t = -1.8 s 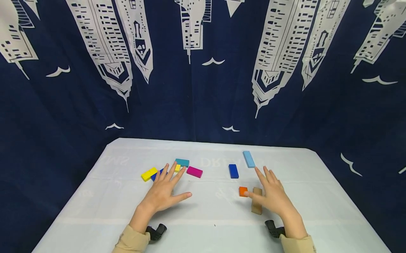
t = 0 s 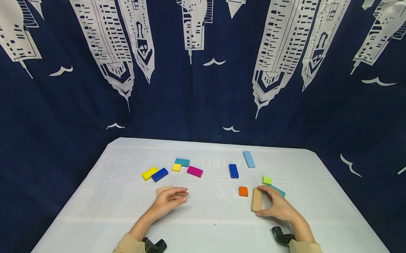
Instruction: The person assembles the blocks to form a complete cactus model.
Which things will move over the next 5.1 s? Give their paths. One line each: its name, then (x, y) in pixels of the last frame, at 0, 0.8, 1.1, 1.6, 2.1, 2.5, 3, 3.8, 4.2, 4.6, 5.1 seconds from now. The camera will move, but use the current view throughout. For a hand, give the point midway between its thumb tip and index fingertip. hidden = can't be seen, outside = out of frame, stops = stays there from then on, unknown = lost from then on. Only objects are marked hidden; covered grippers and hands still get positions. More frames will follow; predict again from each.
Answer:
long natural wood block: (257, 200) (250, 199) (241, 200) (222, 210) (213, 217) (211, 222) (209, 226) stops
left hand: (191, 194) (192, 195) (197, 200) (206, 212) (211, 219) (211, 222) (211, 228) (211, 229) stops
right hand: (260, 200) (254, 198) (244, 201) (226, 210) (218, 215) (215, 220) (212, 224) (213, 223) (213, 224) stops

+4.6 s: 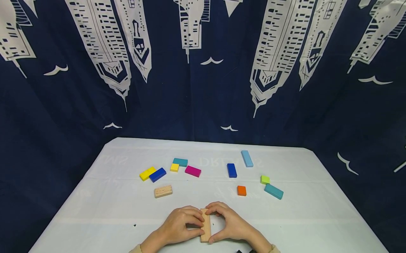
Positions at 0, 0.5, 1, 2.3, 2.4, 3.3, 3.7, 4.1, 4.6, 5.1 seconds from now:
long light blue block: (247, 159) (247, 159) (247, 159) (247, 159) (247, 159) (245, 159) (237, 163) (224, 177) (217, 193) (214, 196)
right hand: (212, 227) (211, 227) (213, 219) (254, 158) (255, 159) (253, 161) (244, 166) (231, 180) (223, 195) (219, 199)

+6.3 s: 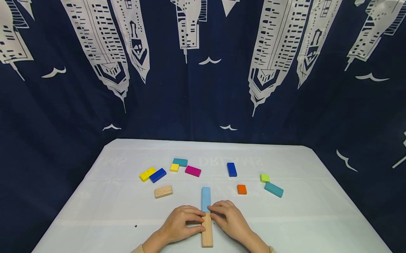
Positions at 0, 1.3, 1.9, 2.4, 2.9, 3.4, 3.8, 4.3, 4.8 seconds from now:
right hand: (213, 211) (211, 216) (211, 221) (211, 222) (211, 222) (211, 223) (211, 223) (223, 203) (247, 189)

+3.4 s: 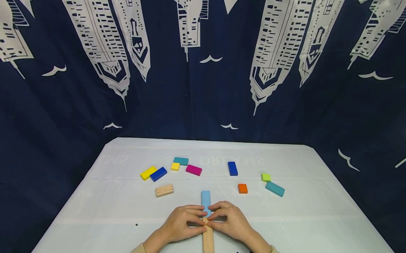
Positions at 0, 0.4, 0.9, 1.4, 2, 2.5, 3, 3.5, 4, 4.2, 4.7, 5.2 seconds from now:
small orange square block: (243, 188) (243, 188) (243, 188) (242, 189) (233, 188) (213, 187) (208, 186) (206, 187) stops
right hand: (212, 222) (212, 222) (224, 202) (248, 188) (239, 189) (218, 187) (214, 186) stops

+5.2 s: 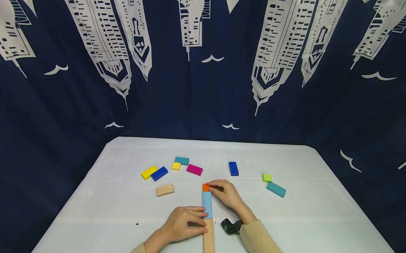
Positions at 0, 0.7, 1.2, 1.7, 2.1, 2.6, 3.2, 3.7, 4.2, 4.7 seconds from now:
dark blue rectangular block: (233, 169) (233, 169) (233, 169) (233, 169) (233, 169) (234, 168) (234, 168) (230, 172) (224, 187) (222, 197)
right hand: (213, 187) (213, 187) (213, 187) (212, 186) (215, 183) (238, 169) (240, 170) (238, 173) (232, 188) (230, 197)

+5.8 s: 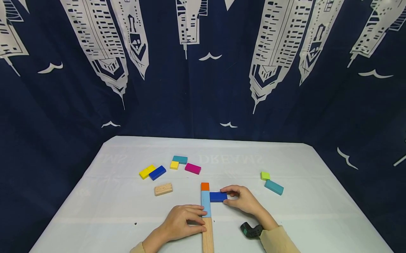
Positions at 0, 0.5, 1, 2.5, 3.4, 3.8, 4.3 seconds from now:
teal rectangular block: (274, 187) (274, 187) hidden (268, 183) (234, 178) (227, 180) (225, 184)
right hand: (226, 196) (233, 189) (265, 176) (273, 182) (239, 179) (232, 181) (230, 180)

